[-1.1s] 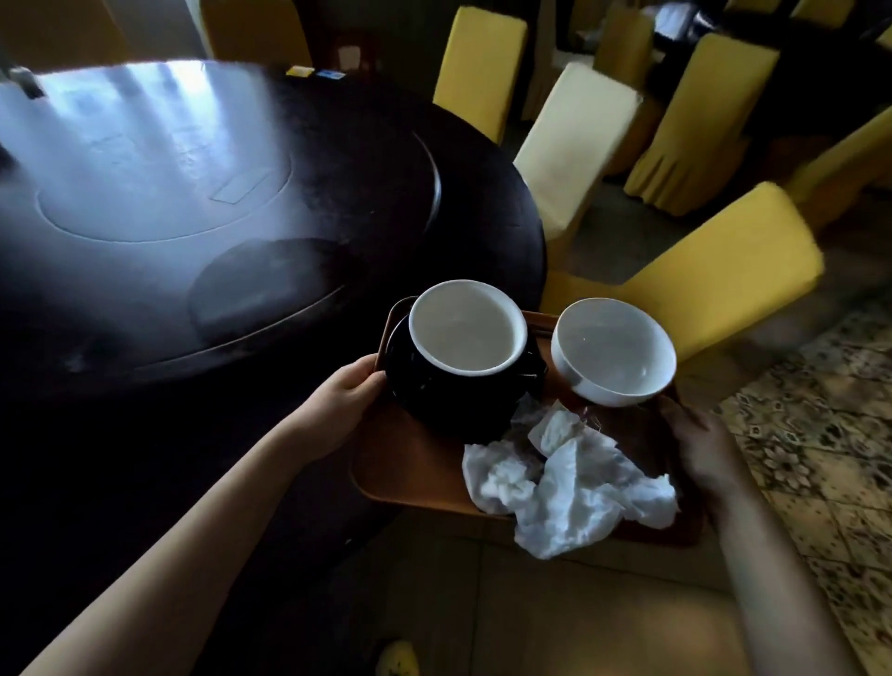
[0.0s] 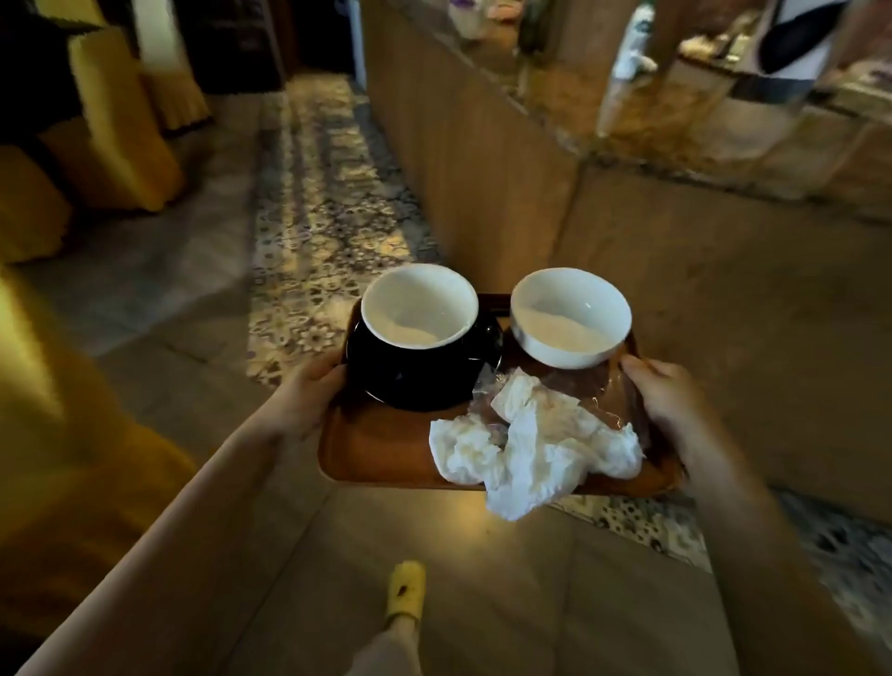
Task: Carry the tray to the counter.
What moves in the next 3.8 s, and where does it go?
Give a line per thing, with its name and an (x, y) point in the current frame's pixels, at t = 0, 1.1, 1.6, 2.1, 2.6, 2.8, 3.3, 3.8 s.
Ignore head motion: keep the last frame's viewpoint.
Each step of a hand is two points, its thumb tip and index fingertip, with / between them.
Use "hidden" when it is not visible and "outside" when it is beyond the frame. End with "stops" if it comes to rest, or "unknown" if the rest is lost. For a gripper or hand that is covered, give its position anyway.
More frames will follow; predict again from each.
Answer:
orange-brown tray with dishes and tissues: (495, 397) (733, 253) (793, 189) (789, 157) (785, 160) (784, 164) (784, 165) (787, 154)
left hand: (364, 362)/(387, 356) (663, 194)/(678, 199) (734, 136)/(740, 146) (732, 114)/(729, 127) (729, 123)/(715, 137) (731, 126)/(717, 138) (733, 127)/(711, 136) (725, 127)/(713, 136)
right hand: (617, 353)/(602, 378) (853, 263)/(826, 276) outside/(877, 206) (886, 155)/(864, 171) (886, 156)/(867, 175) (881, 164)/(865, 179) (873, 167)/(866, 188) (884, 165)/(871, 182)

